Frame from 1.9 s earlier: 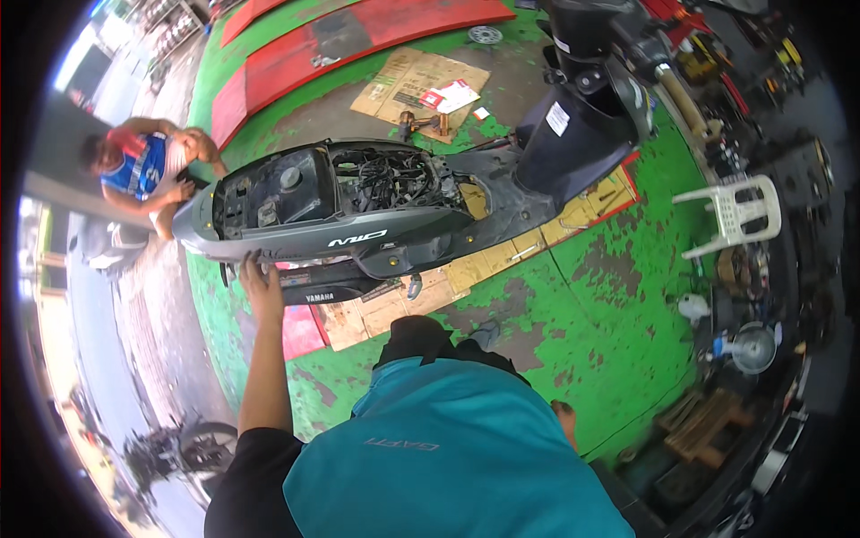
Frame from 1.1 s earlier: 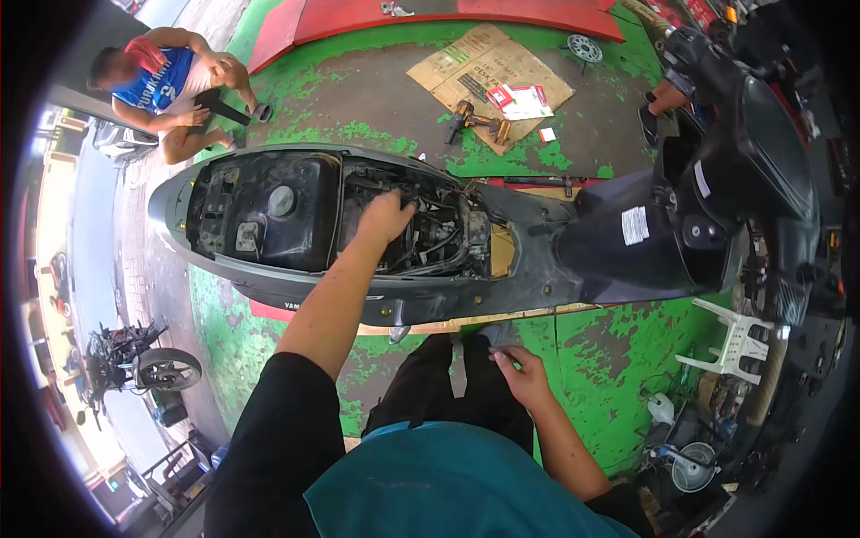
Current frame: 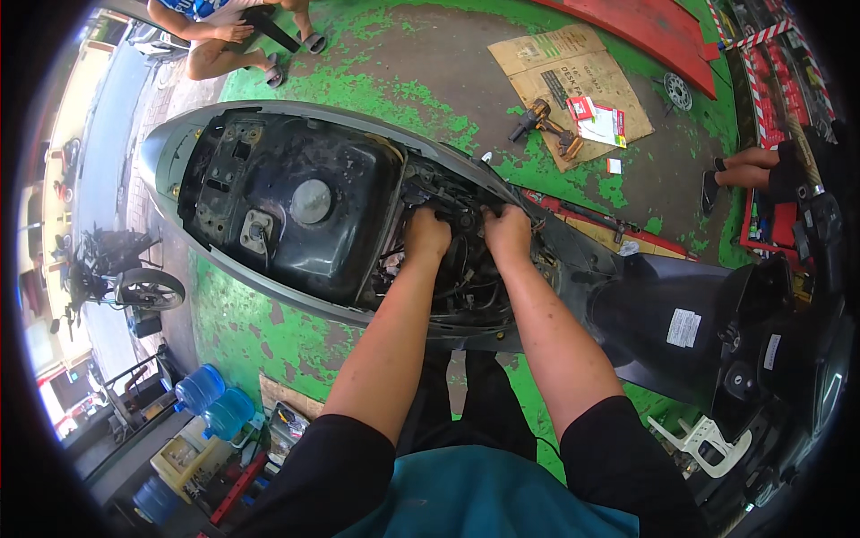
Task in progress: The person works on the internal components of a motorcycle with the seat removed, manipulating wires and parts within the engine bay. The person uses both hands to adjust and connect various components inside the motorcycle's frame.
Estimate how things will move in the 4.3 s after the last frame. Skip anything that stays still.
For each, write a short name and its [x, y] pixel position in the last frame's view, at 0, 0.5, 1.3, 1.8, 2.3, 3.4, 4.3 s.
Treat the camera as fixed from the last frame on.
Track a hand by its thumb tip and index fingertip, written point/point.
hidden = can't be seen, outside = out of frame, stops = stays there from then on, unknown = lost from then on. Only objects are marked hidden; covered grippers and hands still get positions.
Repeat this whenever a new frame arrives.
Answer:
left hand: [446, 217]/[436, 205] [448, 217]/[447, 215] [457, 202]/[458, 202] [470, 201]/[466, 204] [467, 199]/[471, 204] [466, 203]/[456, 204] [450, 202]/[437, 198]
right hand: [484, 208]/[492, 213] [479, 211]/[483, 212] [481, 208]/[483, 208] [476, 208]/[474, 206] [483, 207]/[482, 217] [478, 220]/[480, 211] [460, 236]/[465, 212]

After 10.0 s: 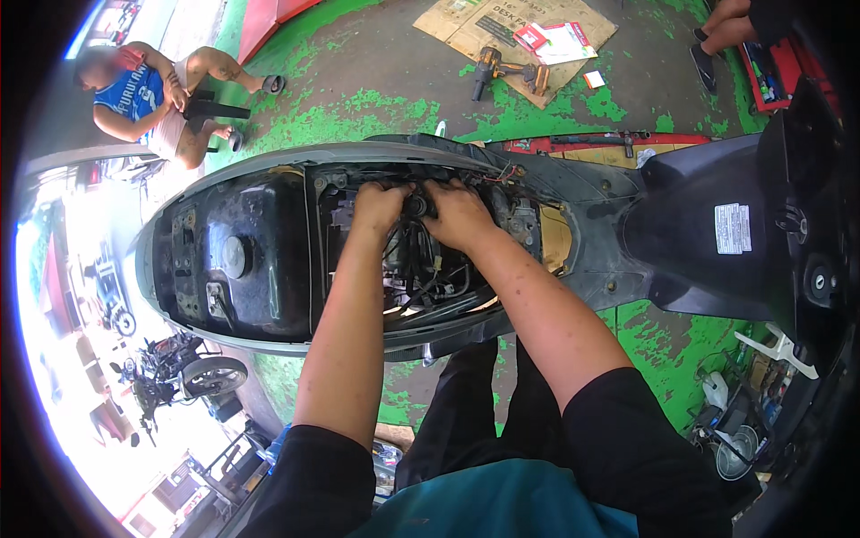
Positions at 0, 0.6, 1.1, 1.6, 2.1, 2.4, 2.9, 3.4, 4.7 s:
left hand: [409, 186]/[402, 193] [419, 180]/[405, 190] [411, 180]/[408, 185] [409, 187]/[408, 186] [416, 186]/[411, 183] [407, 179]/[400, 188] [409, 187]/[403, 189] [414, 191]/[409, 188] [396, 224]/[402, 186]
right hand: [426, 219]/[427, 182] [428, 219]/[427, 183] [417, 220]/[425, 178] [408, 217]/[419, 178] [412, 218]/[426, 177] [407, 218]/[419, 186] [406, 218]/[414, 181] [408, 217]/[411, 189] [490, 214]/[491, 186]

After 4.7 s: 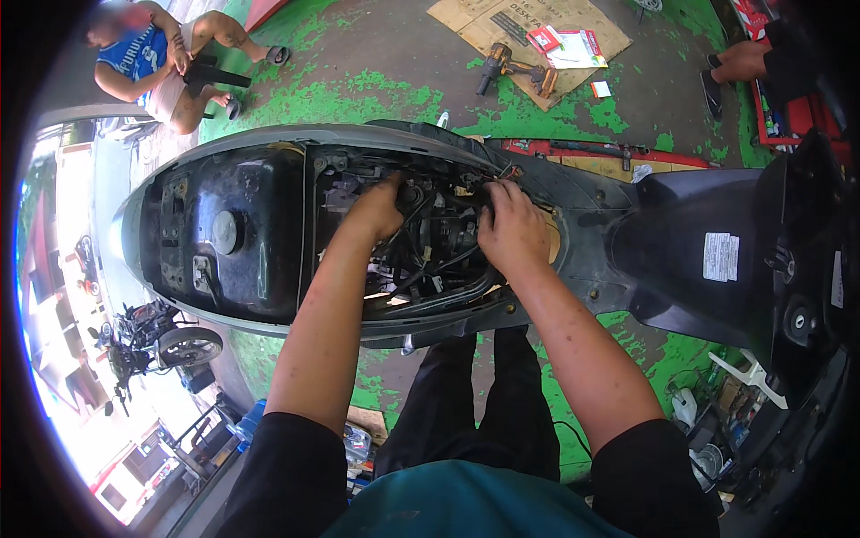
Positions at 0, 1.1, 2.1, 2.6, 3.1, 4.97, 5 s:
left hand: [393, 209]/[403, 172] [492, 301]/[461, 263] [455, 229]/[455, 233] [469, 234]/[438, 211] [487, 232]/[439, 202] [439, 203]/[441, 204] [439, 202]/[442, 203]
right hand: [489, 211]/[493, 185] [500, 204]/[506, 176] [495, 208]/[500, 191] [492, 212]/[498, 199] stops

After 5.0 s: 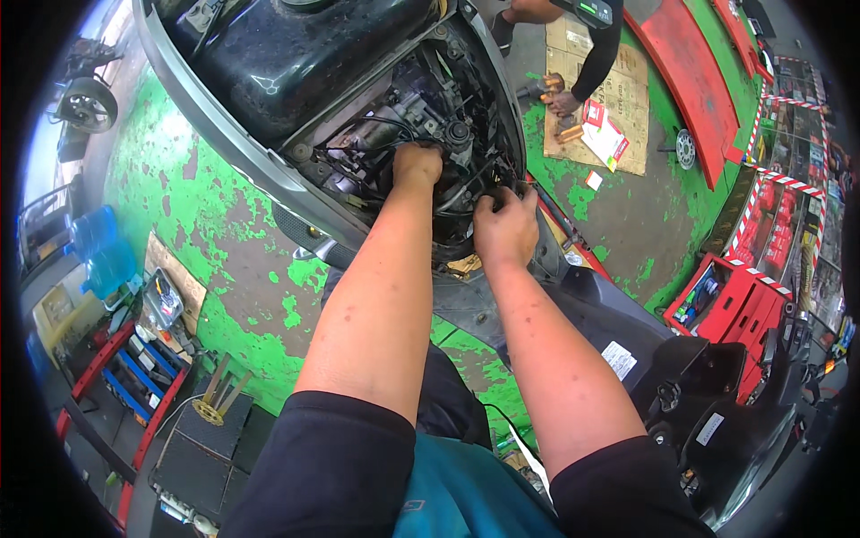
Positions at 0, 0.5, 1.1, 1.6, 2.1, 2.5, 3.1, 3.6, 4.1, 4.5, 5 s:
left hand: [436, 148]/[433, 150] [428, 147]/[416, 152] [422, 142]/[417, 142] [408, 146]/[404, 145] [427, 130]/[413, 127] [378, 141]/[378, 153] [409, 277]/[402, 273] [440, 214]/[428, 163] [415, 85]/[406, 98] [397, 86]/[384, 86] [387, 89]/[377, 82]

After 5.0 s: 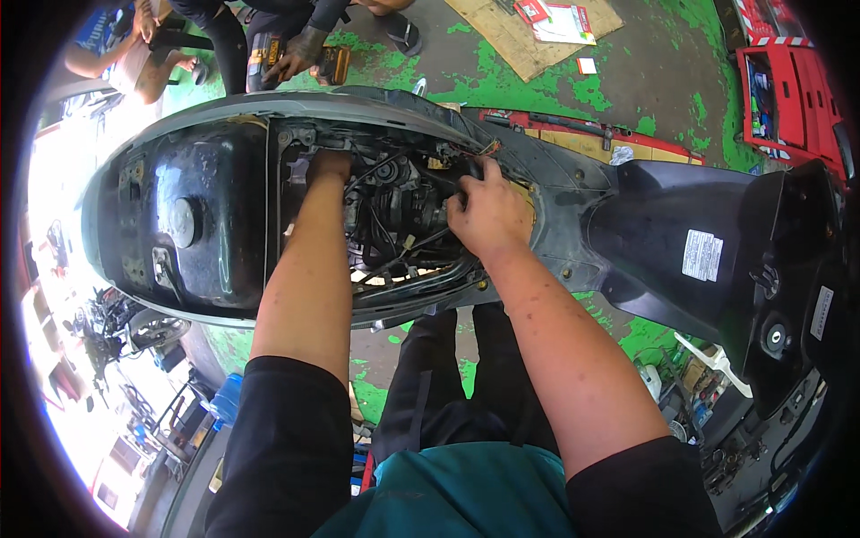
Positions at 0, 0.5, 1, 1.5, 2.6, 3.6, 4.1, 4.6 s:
left hand: [345, 157]/[336, 156] [348, 170]/[342, 158] [368, 173]/[348, 152] [352, 168]/[348, 163] [343, 189]/[328, 192] [216, 119]/[226, 122] [239, 136]/[212, 137] [266, 127]/[249, 83]

